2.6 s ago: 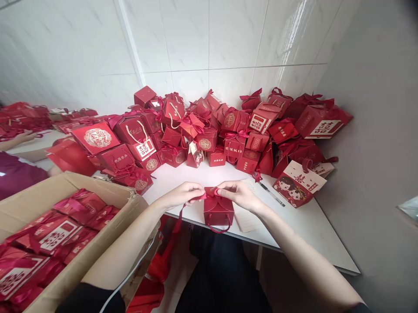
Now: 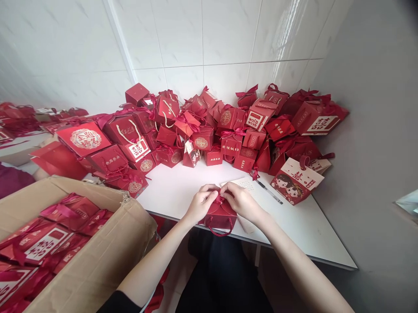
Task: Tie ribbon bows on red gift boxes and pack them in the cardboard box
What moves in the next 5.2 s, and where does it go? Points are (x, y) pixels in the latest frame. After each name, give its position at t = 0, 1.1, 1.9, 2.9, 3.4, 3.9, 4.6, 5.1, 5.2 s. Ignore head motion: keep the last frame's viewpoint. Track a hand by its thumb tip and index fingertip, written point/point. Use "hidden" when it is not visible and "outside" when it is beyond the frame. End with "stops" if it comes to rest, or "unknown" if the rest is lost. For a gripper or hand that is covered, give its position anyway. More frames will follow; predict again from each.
left hand: (216, 192)/(218, 203) (211, 191)/(222, 185) (212, 192)/(222, 184) (210, 190)/(209, 203) (209, 192)/(208, 198) (209, 200)/(209, 207) (207, 200)/(204, 207) (205, 200)/(203, 208) (203, 200)/(203, 207)
right hand: (224, 193)/(221, 196) (224, 196)/(218, 197) (223, 196)/(222, 197) (238, 196)/(231, 200) (241, 197)/(232, 200) (231, 198)/(239, 209) (234, 200)/(238, 206) (236, 205)/(239, 207) (239, 205)/(241, 207)

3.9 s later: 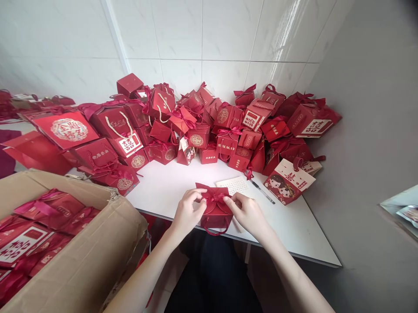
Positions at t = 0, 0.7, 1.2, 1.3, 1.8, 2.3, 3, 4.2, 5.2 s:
left hand: (203, 200)/(203, 206) (201, 199)/(198, 206) (199, 199)/(197, 207) (198, 199)/(197, 206) (214, 197)/(213, 199) (214, 200)/(214, 201) (214, 200)/(216, 202) (214, 200)/(220, 195) (204, 194)/(201, 187)
right hand: (226, 198)/(233, 209) (229, 200)/(233, 206) (231, 205)/(233, 206) (233, 205)/(236, 207) (206, 187)/(206, 189) (204, 191)/(203, 192) (230, 188)/(232, 196) (224, 191)/(234, 204) (226, 196)/(233, 209)

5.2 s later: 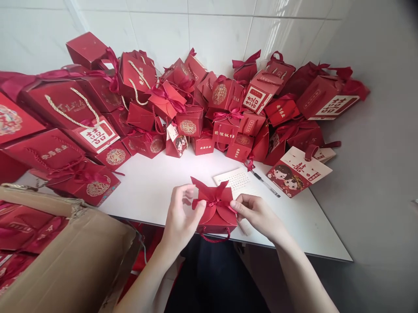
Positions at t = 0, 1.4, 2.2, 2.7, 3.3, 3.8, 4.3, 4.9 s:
small red gift box with ribbon bow: (217, 211) (218, 215) (213, 224) (212, 216) (213, 206) (216, 199) (214, 199) (217, 202)
left hand: (201, 199)/(197, 188) (211, 214)/(199, 201) (204, 219)/(195, 187) (201, 220)/(193, 182) (202, 202)/(206, 195) (212, 200)/(214, 199) stops
right hand: (229, 201)/(237, 213) (243, 195)/(235, 189) (230, 242)/(227, 231) (228, 239)/(227, 237) (205, 232)/(200, 230) (213, 232)/(208, 230) (209, 239)/(204, 241) (236, 199)/(244, 211)

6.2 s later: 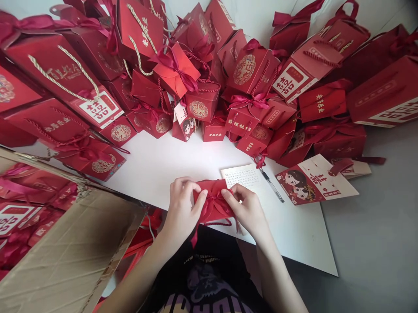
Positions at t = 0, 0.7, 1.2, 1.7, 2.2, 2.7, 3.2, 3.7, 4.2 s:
left hand: (202, 191)/(200, 195) (204, 190)/(198, 195) (200, 189)/(195, 201) (203, 187)/(196, 199) (202, 188)/(195, 200) (204, 185)/(196, 199) (207, 189)/(197, 197) (213, 194)/(204, 188) (212, 192)/(204, 188)
right hand: (223, 189)/(232, 203) (225, 193)/(229, 207) (228, 192)/(233, 206) (231, 203)/(232, 194) (214, 213)/(206, 213) (204, 226)/(202, 229) (205, 229)/(201, 233) (206, 228)/(203, 233) (199, 241)/(197, 246)

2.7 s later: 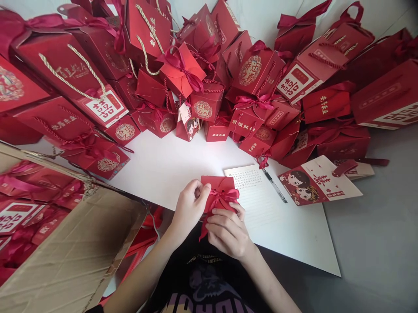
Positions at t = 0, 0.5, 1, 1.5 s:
left hand: (210, 185)/(201, 198) (212, 188)/(202, 196) (218, 193)/(208, 187) (217, 191)/(208, 187)
right hand: (210, 225)/(207, 228) (210, 228)/(207, 231) (211, 227)/(209, 231) (204, 240)/(203, 245)

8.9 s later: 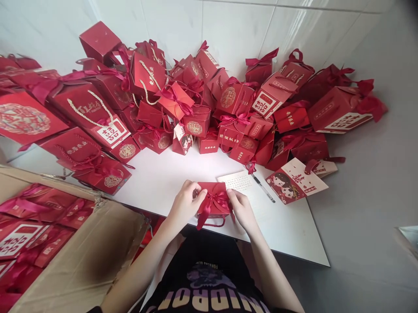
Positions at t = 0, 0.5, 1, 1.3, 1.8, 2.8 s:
left hand: (205, 190)/(201, 196) (198, 192)/(198, 200) (203, 193)/(199, 200) (202, 193)/(211, 194) (209, 200)/(212, 201) (210, 198)/(212, 199)
right hand: (227, 188)/(230, 204) (225, 193)/(229, 205) (209, 219)/(211, 209) (209, 217)/(202, 214) (209, 220)/(203, 222) (187, 240)/(187, 244)

